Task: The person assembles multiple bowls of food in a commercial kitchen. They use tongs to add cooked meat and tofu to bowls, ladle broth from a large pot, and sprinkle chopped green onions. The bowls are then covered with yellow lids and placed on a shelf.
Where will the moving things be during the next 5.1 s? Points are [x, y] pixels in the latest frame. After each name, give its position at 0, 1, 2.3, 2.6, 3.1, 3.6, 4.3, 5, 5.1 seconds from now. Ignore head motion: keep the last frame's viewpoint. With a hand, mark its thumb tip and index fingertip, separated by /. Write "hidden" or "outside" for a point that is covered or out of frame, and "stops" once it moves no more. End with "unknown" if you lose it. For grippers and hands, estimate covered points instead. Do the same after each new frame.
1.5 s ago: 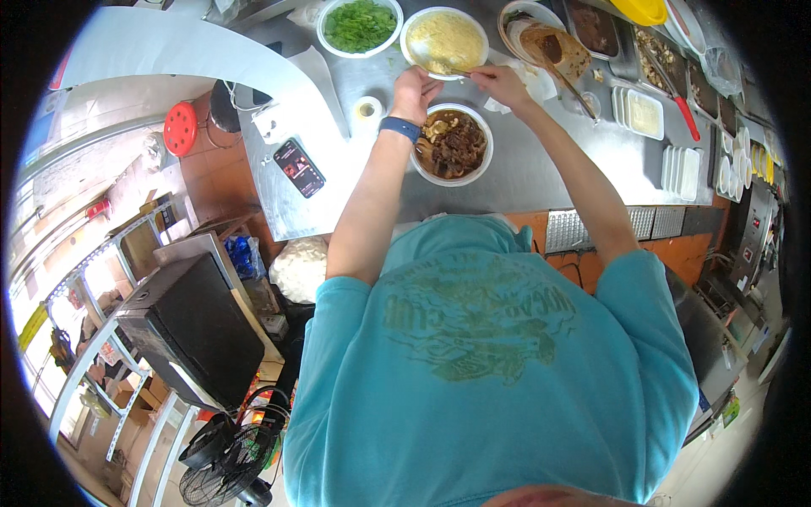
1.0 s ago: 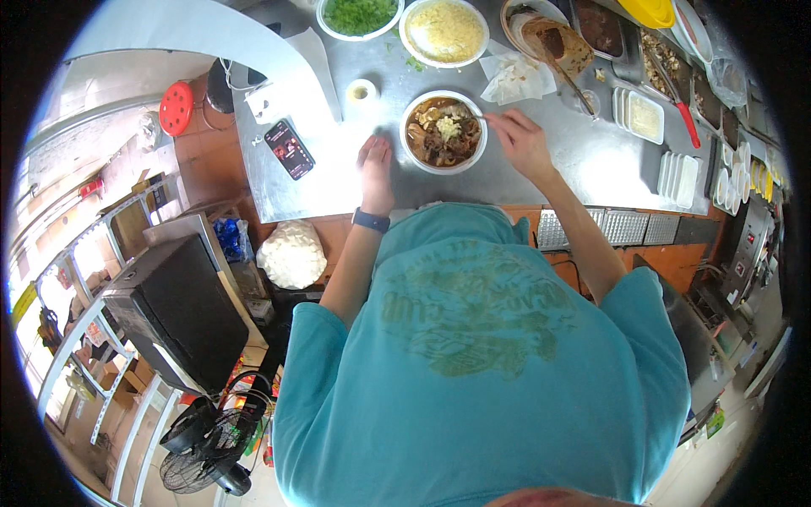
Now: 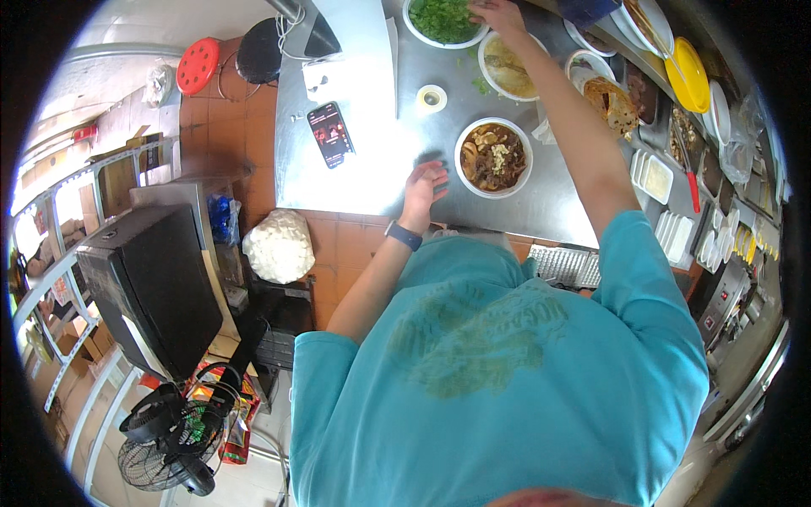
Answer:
white bowl of meat stew: [493, 157] [493, 157] [499, 167] [499, 166] [495, 171] [501, 169] [605, 212] [751, 266] [782, 272]
round yellow lid: hidden hidden [495, 159] [498, 161] [493, 167] [500, 164] [604, 208] [753, 267] [787, 276]
pinch of chopped green onions: [473, 14] [502, 154] hidden hidden hidden hidden hidden hidden hidden
pink order ticket: hidden hidden hidden hidden hidden hidden [662, 226] [734, 277] [768, 284]
left hand: [435, 171]/[439, 163] [452, 167]/[449, 147] [461, 165]/[457, 152] [469, 148]/[469, 141] [464, 175]/[462, 174] [489, 191]/[474, 178] [593, 220]/[590, 211] [758, 257]/[754, 250] [776, 262]/[773, 257]
right hand: [464, 5]/[464, 1] [574, 149]/[573, 135] [533, 168]/[535, 159] [524, 142]/[520, 138] [517, 187]/[517, 177] [574, 170]/[578, 159] [670, 222]/[664, 209] [755, 284]/[752, 269] [782, 297]/[780, 282]

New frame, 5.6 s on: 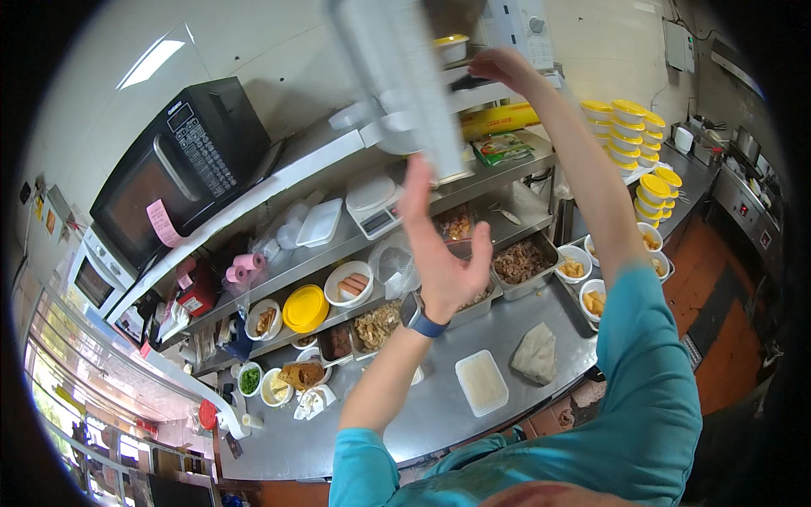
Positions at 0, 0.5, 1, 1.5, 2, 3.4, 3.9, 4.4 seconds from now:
pink order ticket: [185, 280] [185, 280] [196, 267] [216, 393] [220, 407] [251, 275] [227, 250] [227, 250]
left hand: [474, 225]/[440, 177] [275, 307]/[278, 303] [184, 263]/[180, 268] [217, 394]/[209, 382] [223, 411]/[213, 396] [303, 437]/[299, 416] [376, 451]/[383, 449] [430, 450]/[432, 450]
right hand: [480, 47]/[474, 55] [536, 326]/[538, 332] [362, 398]/[358, 391] [242, 328]/[250, 332] [246, 341]/[253, 340] [229, 224]/[238, 232] [554, 318]/[549, 320] [624, 265]/[618, 274]

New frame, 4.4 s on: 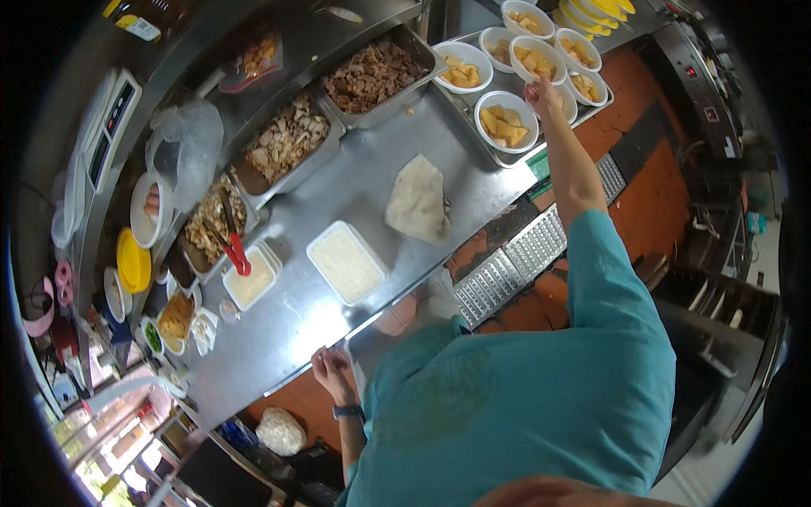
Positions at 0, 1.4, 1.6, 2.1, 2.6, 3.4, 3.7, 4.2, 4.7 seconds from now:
white bowl with tofu pieces: [537, 61] [287, 314] [289, 306] [266, 292] [264, 275] [271, 265] stops
red-handled steel tongs: [233, 236] [240, 192] [236, 191] [249, 206] [245, 206] [272, 263] [276, 260] [231, 231] [275, 264]
left hand: [325, 352]/[328, 349] [277, 330]/[272, 317] [279, 321]/[273, 309] [256, 308]/[252, 297] [249, 292]/[249, 281] [252, 284]/[255, 270] [252, 286]/[254, 271] [260, 283]/[260, 270] [261, 281]/[254, 273]
right hand: [542, 74]/[532, 83] [250, 179]/[249, 147] [250, 184]/[244, 154] [266, 195]/[268, 175] [269, 198]/[291, 191] [304, 257]/[317, 240] [310, 255]/[324, 243] [250, 235]/[265, 213] [308, 262]/[323, 247]

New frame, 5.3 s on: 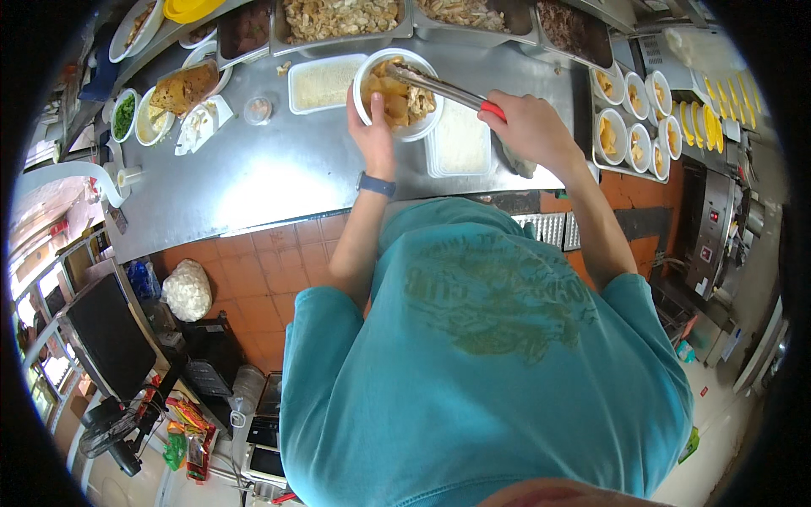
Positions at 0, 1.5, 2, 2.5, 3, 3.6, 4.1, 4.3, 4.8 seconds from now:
white bowl with tofu pieces: [398, 95] [432, 75] [446, 66] [461, 69] [455, 75] [448, 82] [444, 86] [447, 84] [450, 75]
red-handled steel tongs: [450, 90] [537, 40] [557, 60] [556, 90] [550, 83] [529, 23] [470, 1] outside outside
left hand: [375, 96]/[358, 84] [403, 74]/[399, 68] [405, 60]/[416, 54] [407, 62]/[433, 55] unknown
right hand: [486, 116]/[499, 113] [544, 44]/[546, 62] [582, 84]/[579, 97] [597, 120]/[598, 114] [598, 114]/[599, 122] [545, 45]/[550, 51] [485, 8]/[507, 12] [483, 10]/[504, 14] [468, 12]/[490, 24]

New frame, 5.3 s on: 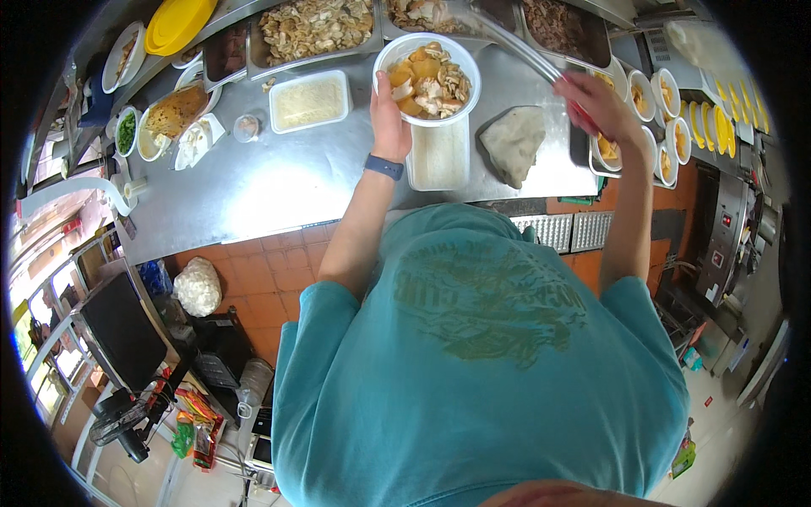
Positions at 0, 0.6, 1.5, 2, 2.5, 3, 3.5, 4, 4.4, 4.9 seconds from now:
white bowl with tofu pieces: [427, 80] [463, 89] [528, 88] [528, 88] [530, 88] [467, 162] [291, 345] [326, 453] [336, 466] [337, 485]
red-handled steel tongs: [530, 57] [584, 54] [597, 89] [567, 46] [595, 92] [544, 33] hidden hidden hidden hidden
red-handled steel tongs: hidden hidden hidden hidden hidden hidden [293, 487] [293, 487] [306, 478] [319, 478]
left hand: [379, 75]/[398, 66] [412, 79]/[437, 73] [491, 72]/[504, 71] [492, 68]/[506, 68] [494, 66]/[511, 69] [404, 163]/[437, 143] [276, 375]/[270, 353] [343, 464]/[337, 456] [350, 476]/[350, 468] [351, 492]/[353, 484]
right hand: [555, 84]/[557, 98] [597, 77]/[612, 80] [620, 123]/[619, 128] [585, 60]/[594, 58] [627, 121]/[623, 126] [560, 49]/[564, 39] [266, 324]/[258, 315] [267, 468]/[262, 470] [292, 475]/[294, 480] [309, 478]/[308, 476]

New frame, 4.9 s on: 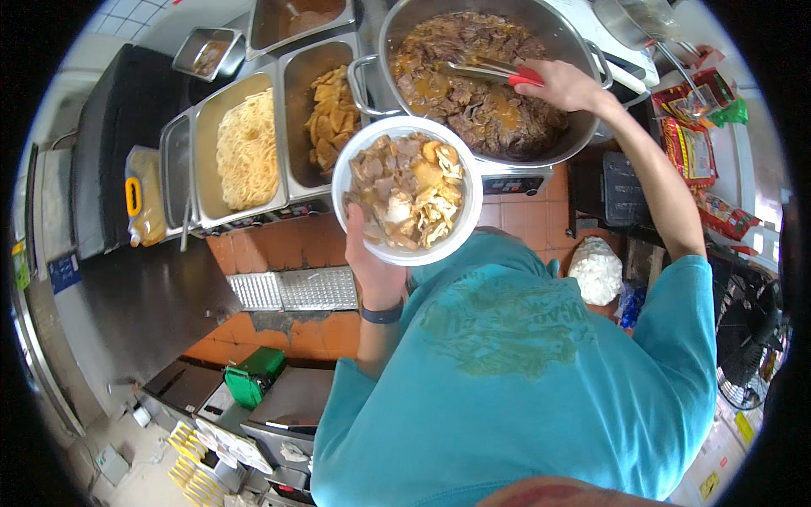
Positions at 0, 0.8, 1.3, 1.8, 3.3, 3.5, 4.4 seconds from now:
white bowl with tofu pieces: [407, 190] [432, 81] [450, 69] [428, 74] [442, 71] [409, 65] [411, 44]
red-handled steel tongs: [497, 74] [628, 42] [628, 67] [615, 99] [623, 83] [556, 104] [562, 108]
left hand: [353, 214]/[366, 182] [363, 77]/[389, 62] [374, 66]/[406, 52] [351, 80]/[379, 60] [365, 71]/[388, 55] [339, 81]/[354, 63] [355, 57]/[362, 46]
right hand: [522, 89]/[529, 71] [687, 119]/[691, 86] [680, 127]/[689, 92] [646, 133]/[647, 121] [655, 147]/[658, 122] [595, 139]/[599, 106] outside

